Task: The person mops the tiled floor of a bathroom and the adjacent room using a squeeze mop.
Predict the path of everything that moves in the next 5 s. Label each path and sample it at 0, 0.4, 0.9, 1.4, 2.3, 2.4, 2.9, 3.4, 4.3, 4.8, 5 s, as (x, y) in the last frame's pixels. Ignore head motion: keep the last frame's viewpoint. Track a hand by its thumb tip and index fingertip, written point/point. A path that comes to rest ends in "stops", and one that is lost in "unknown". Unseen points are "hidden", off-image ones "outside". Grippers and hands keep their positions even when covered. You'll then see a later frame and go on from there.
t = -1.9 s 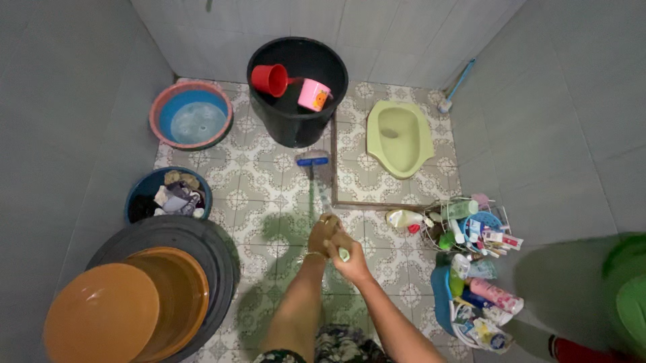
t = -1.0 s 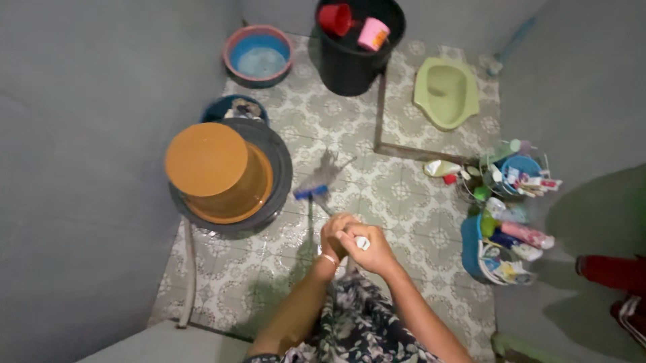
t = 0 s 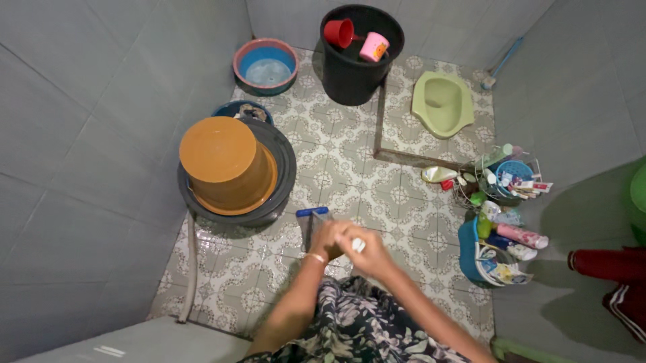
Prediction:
string mop with blue head: (314, 214) (309, 187) (305, 140) (300, 190) (299, 229) (320, 222) (426, 297) outside (516, 336) outside outside
left hand: (356, 235)/(352, 236) (339, 248)/(339, 244) (323, 194)/(320, 190) (335, 237)/(332, 234) (361, 254)/(354, 258) (380, 259)/(374, 258) (462, 325)/(458, 321) outside outside outside outside
right hand: (338, 239)/(343, 249) (321, 272)/(335, 276) (305, 199)/(312, 203) (310, 246)/(322, 251) (351, 278)/(363, 286) (369, 280)/(381, 290) (456, 323)/(463, 339) outside outside outside outside

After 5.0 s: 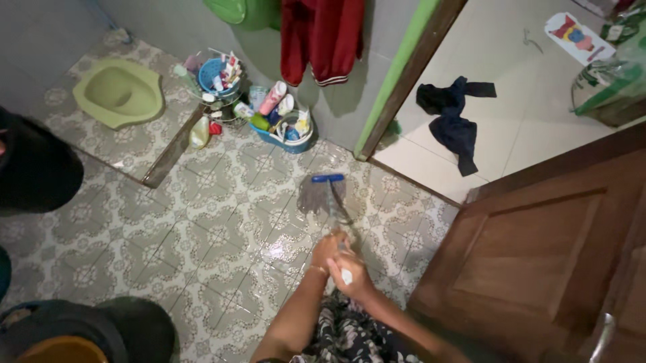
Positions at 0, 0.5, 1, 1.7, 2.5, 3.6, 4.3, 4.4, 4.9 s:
string mop with blue head: (329, 185) (343, 134) (363, 172) (394, 174) (400, 187) (455, 184) (467, 212) (461, 230) (399, 254)
left hand: (351, 245)/(346, 242) (353, 201)/(352, 196) (375, 225)/(373, 222) (381, 232)/(378, 232) (384, 230)/(384, 226) (433, 255)/(432, 252) (461, 265)/(454, 261) (461, 279)/(455, 275) (416, 314)/(413, 303)
right hand: (330, 259)/(338, 268) (342, 205)/(352, 213) (360, 219)/(366, 230) (359, 236)/(367, 247) (368, 223)/(373, 237) (426, 259)/(431, 268) (462, 263)/(462, 274) (461, 274)/(464, 288) (418, 315)/(423, 329)

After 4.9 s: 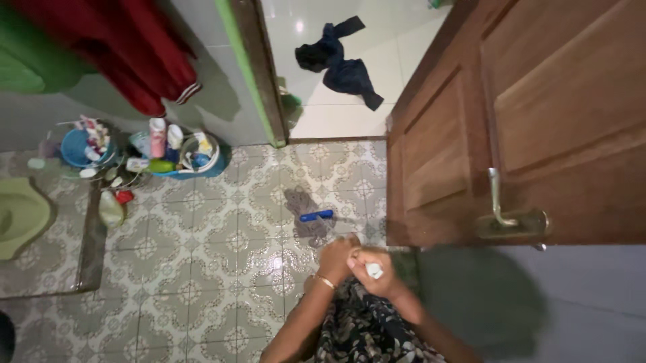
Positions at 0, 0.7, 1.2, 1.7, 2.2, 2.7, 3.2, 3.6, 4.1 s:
string mop with blue head: (318, 218) (317, 202) (322, 135) (317, 133) (303, 202) (333, 209) (372, 134) (378, 111) (389, 69)
left hand: (364, 258)/(358, 249) (346, 235)/(338, 238) (343, 181)/(338, 182) (344, 174)/(337, 176) (347, 211)/(340, 210) (395, 228)/(388, 227) (398, 178)/(394, 179) (394, 136)/(389, 140) (388, 86)/(387, 85)
right hand: (350, 262)/(361, 271) (324, 253)/(339, 257) (325, 196)/(340, 201) (324, 184)/(335, 191) (328, 203)/(338, 213) (383, 228)/(386, 242) (384, 180)/(388, 188) (384, 121)/(390, 132) (375, 38)/(382, 52)

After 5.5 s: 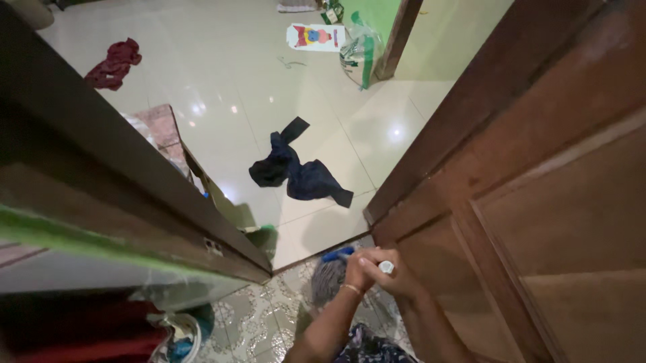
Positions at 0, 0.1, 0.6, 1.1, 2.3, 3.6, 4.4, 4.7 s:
string mop with blue head: (337, 256) (350, 256) (352, 310) outside outside outside outside outside
left hand: (383, 261)/(381, 264) (388, 263)/(387, 268) (401, 318)/(393, 308) outside outside outside outside outside
right hand: (362, 264)/(360, 268) (365, 271)/(371, 278) (392, 348)/(406, 350) outside outside outside outside outside

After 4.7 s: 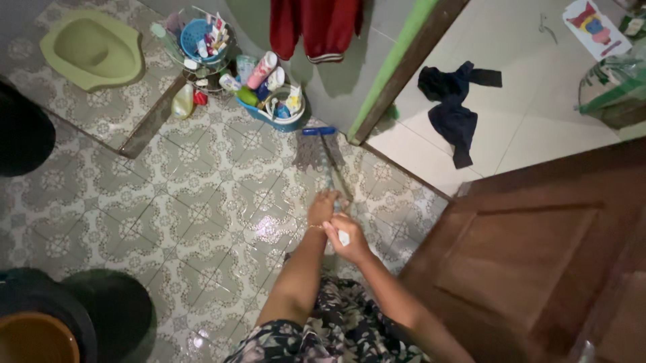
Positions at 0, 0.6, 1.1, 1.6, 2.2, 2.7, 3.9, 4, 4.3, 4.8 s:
string mop with blue head: (320, 138) (369, 241) (386, 201) (383, 154) (410, 233) (431, 258) (453, 258) (454, 263) (469, 259) (497, 211)
left hand: (342, 206)/(339, 194) (404, 283)/(398, 274) (410, 261)/(413, 248) (385, 212)/(381, 210) (433, 270)/(424, 267) (438, 301)/(433, 298) (448, 305)/(443, 304) (448, 309)/(445, 308) (456, 305)/(448, 293) (462, 259)/(464, 255)
right hand: (326, 224)/(333, 231) (395, 322)/(407, 331) (408, 293)/(411, 297) (374, 229)/(380, 238) (431, 279)/(434, 290) (439, 332)/(446, 345) (459, 318)/(461, 334) (462, 322)/(464, 339) (463, 330)/(462, 342) (458, 273)/(457, 284)

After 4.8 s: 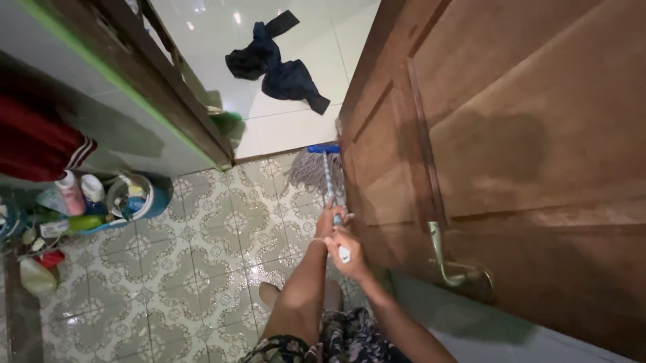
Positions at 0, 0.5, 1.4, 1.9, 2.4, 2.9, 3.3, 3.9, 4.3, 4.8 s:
string mop with blue head: (325, 157) (330, 200) (241, 320) (98, 344) outside (96, 325) (69, 256) (98, 310) outside outside
left hand: (342, 209)/(342, 204) (358, 242)/(348, 248) (282, 297)/(285, 303) (184, 342)/(176, 340) (180, 360)/(176, 361) (185, 320)/(185, 319) (159, 258)/(158, 256) (161, 306)/(165, 303) outside outside
right hand: (327, 240)/(334, 248) (329, 278)/(336, 284) outside outside outside outside (114, 306)/(131, 303) outside outside outside

